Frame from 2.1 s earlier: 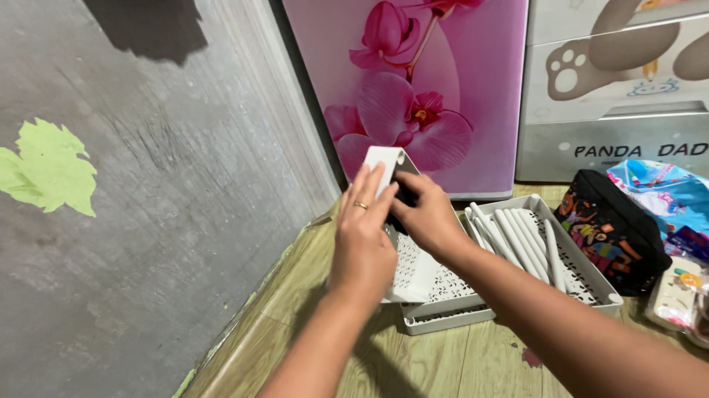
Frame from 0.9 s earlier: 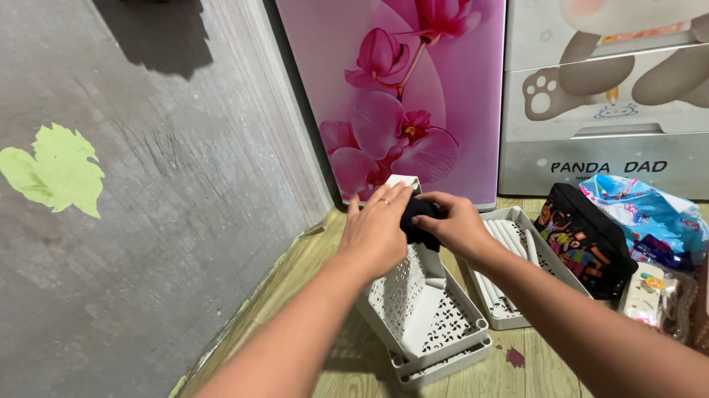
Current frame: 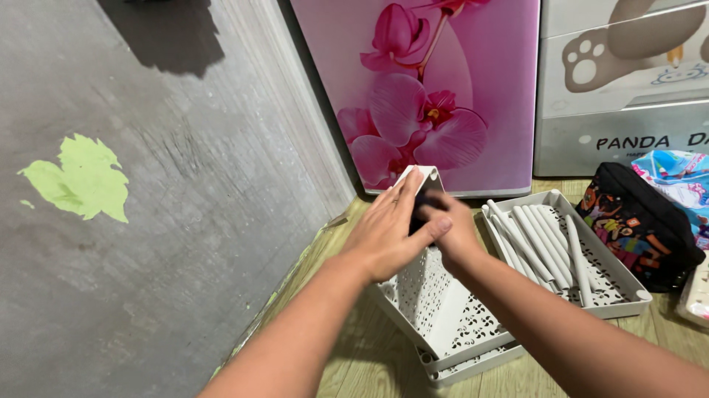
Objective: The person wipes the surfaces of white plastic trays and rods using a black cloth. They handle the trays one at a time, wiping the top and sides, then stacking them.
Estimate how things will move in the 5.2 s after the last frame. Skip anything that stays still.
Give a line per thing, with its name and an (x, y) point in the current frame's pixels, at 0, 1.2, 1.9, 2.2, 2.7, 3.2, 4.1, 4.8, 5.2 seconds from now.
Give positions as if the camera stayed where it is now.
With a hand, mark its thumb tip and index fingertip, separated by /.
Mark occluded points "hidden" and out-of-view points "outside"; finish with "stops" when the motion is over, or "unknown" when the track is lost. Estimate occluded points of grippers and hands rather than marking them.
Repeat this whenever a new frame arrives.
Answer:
white perforated plastic tray: (419, 265) (393, 270) (393, 274) (395, 276) (395, 275) (394, 274) (388, 267) (390, 260) (453, 241)
black cloth: (425, 210) (402, 208) (411, 212) (414, 243) (414, 220) (403, 220) (415, 235) (430, 253) (466, 205)
left hand: (448, 222)/(413, 165) (405, 226)/(376, 178) (420, 239)/(389, 181) (424, 239)/(392, 181) (424, 240)/(391, 181) (415, 238)/(380, 176) (406, 238)/(373, 178) (343, 237)/(360, 176) (358, 235)/(342, 186)
right hand: (422, 210)/(425, 199) (393, 213)/(398, 195) (397, 201)/(402, 190) (413, 233)/(412, 231) (404, 216)/(402, 199) (395, 220)/(392, 201) (414, 228)/(415, 218) (427, 248)/(432, 233) (478, 215)/(467, 195)

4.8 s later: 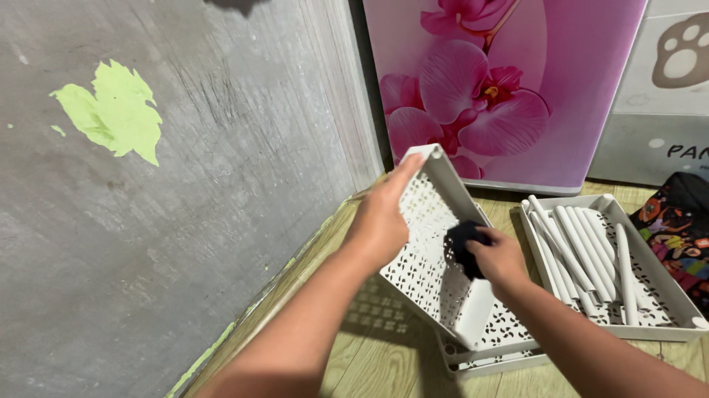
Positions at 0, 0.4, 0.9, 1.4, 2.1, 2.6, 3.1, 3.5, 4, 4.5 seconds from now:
white perforated plastic tray: (439, 248) (504, 237) (516, 288) (503, 303) (500, 300) (499, 294) (500, 287) (497, 287) (503, 286) (503, 286)
black cloth: (466, 248) (518, 201) (562, 262) (544, 278) (532, 264) (488, 261) (491, 247) (519, 250) (469, 262) (466, 263)
left hand: (389, 215)/(418, 153) (403, 216)/(392, 162) (414, 282)/(414, 248) (460, 317)/(429, 268) (467, 336)/(432, 262) (454, 335)/(423, 262) (458, 315)/(422, 262) (455, 326)/(426, 263) (460, 321)/(424, 263) (456, 328)/(428, 264)
right hand: (465, 241)/(471, 227) (531, 213)/(521, 191) (574, 265)/(564, 250) (554, 295)/(540, 276) (538, 281)/(528, 259) (496, 275)/(486, 260) (471, 277)/(460, 254) (525, 262)/(519, 246) (485, 276)/(467, 262) (470, 282)/(459, 262)

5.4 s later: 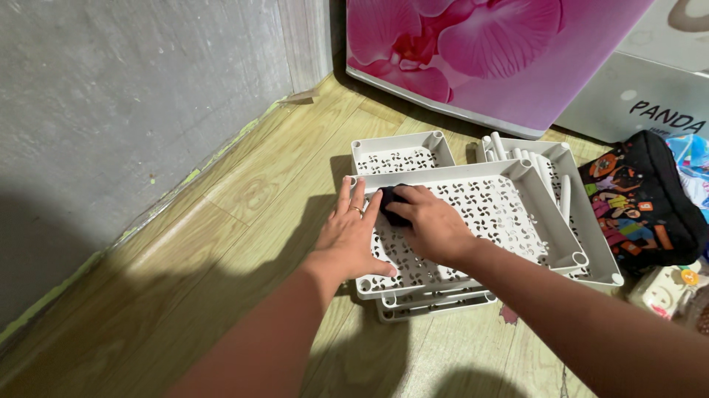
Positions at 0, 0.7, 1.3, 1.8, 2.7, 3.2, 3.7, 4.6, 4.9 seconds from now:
white perforated plastic tray: (461, 227) (456, 230) (457, 232) (460, 231) (452, 232) (455, 233) (456, 239) (454, 242) (453, 244)
black cloth: (393, 206) (422, 194) (469, 190) (447, 191) (472, 200) (438, 221) (491, 234) (429, 238) (471, 235)
left hand: (392, 277)/(376, 190) (389, 277)/(377, 191) (392, 278)/(379, 192) (393, 277)/(380, 191) (397, 271)/(378, 192) (394, 269)/(379, 190) (390, 258)/(384, 192) (366, 263)/(363, 195) (365, 262)/(363, 196)
right hand: (410, 230)/(393, 205) (436, 211)/(418, 192) (483, 201)/(473, 188) (463, 209)/(450, 190) (484, 217)/(472, 200) (459, 245)/(439, 230) (497, 261)/(484, 234) (445, 263)/(425, 242) (494, 256)/(473, 241)

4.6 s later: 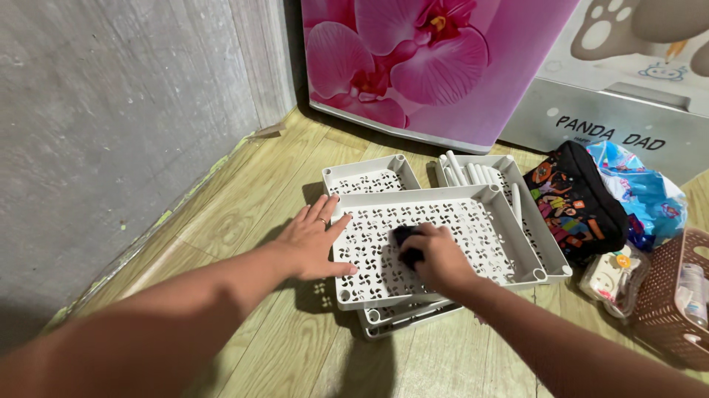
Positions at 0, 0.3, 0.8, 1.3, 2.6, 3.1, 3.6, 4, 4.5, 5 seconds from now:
white perforated plastic tray: (430, 245) (429, 247) (430, 244) (426, 245) (427, 248) (424, 252) (433, 287) (433, 279) (443, 284) (455, 292)
black cloth: (408, 245) (444, 240) (406, 242) (459, 230) (471, 240) (501, 219) (455, 181) (442, 207) (440, 236) (369, 236)
left hand: (355, 273)/(346, 213) (354, 272)/(346, 214) (357, 267)/(347, 212) (358, 266)/(346, 212) (342, 250)/(350, 207) (339, 249)/(344, 200) (383, 253)/(378, 252) (377, 272)/(374, 273) (379, 258)/(339, 208) (376, 262)/(359, 210)
right hand: (424, 266)/(405, 250) (465, 256)/(446, 245) (418, 268)/(407, 248) (470, 249)/(457, 238) (486, 253)/(473, 246) (515, 235)/(506, 224) (483, 191)/(468, 185) (460, 217)/(443, 205) (466, 246)/(437, 228) (381, 257)/(359, 234)

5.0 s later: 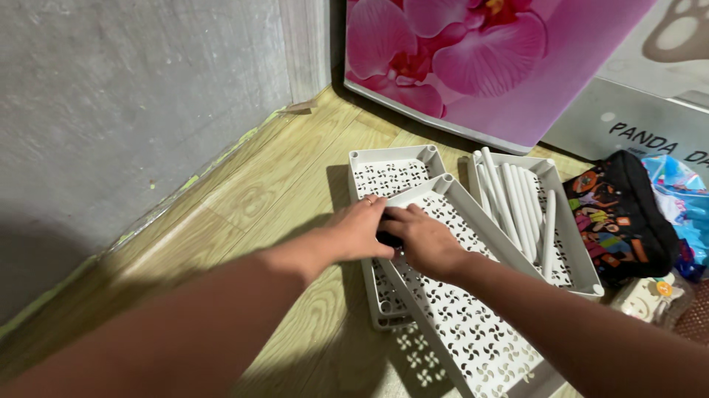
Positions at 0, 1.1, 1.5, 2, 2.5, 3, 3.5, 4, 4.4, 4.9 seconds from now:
black cloth: (389, 230) (422, 209) (408, 217) (389, 234) (396, 230) (416, 213) (429, 211) (396, 237) (405, 217) (426, 207)
right hand: (400, 253)/(379, 226) (431, 225)/(415, 201) (425, 238)/(400, 214) (399, 259)/(383, 236) (407, 255)/(392, 227) (428, 227)/(412, 206) (441, 229)/(426, 207) (415, 247)/(391, 230) (415, 233)/(404, 207) (436, 224)/(417, 208)

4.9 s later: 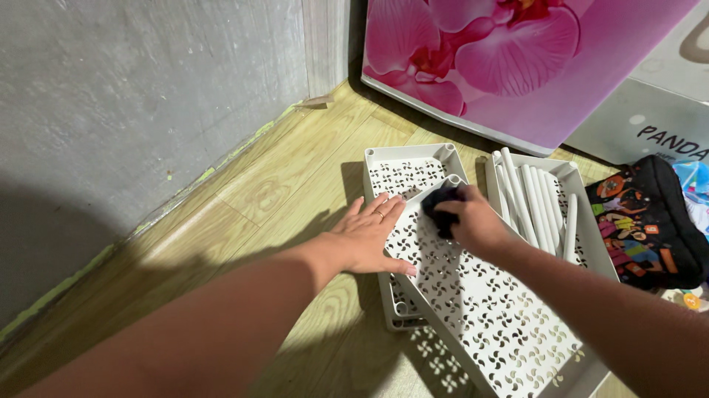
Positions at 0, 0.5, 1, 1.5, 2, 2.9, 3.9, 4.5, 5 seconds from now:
black cloth: (442, 209) (408, 236) (394, 245) (436, 228) (468, 228) (409, 237) (438, 229) (437, 223) (466, 222)
right hand: (452, 227)/(432, 210) (431, 246)/(405, 231) (408, 270)/(392, 256) (450, 239)/(430, 221) (480, 246)/(460, 228) (414, 241)/(402, 236) (450, 240)/(435, 218) (445, 248)/(428, 218) (467, 245)/(455, 223)

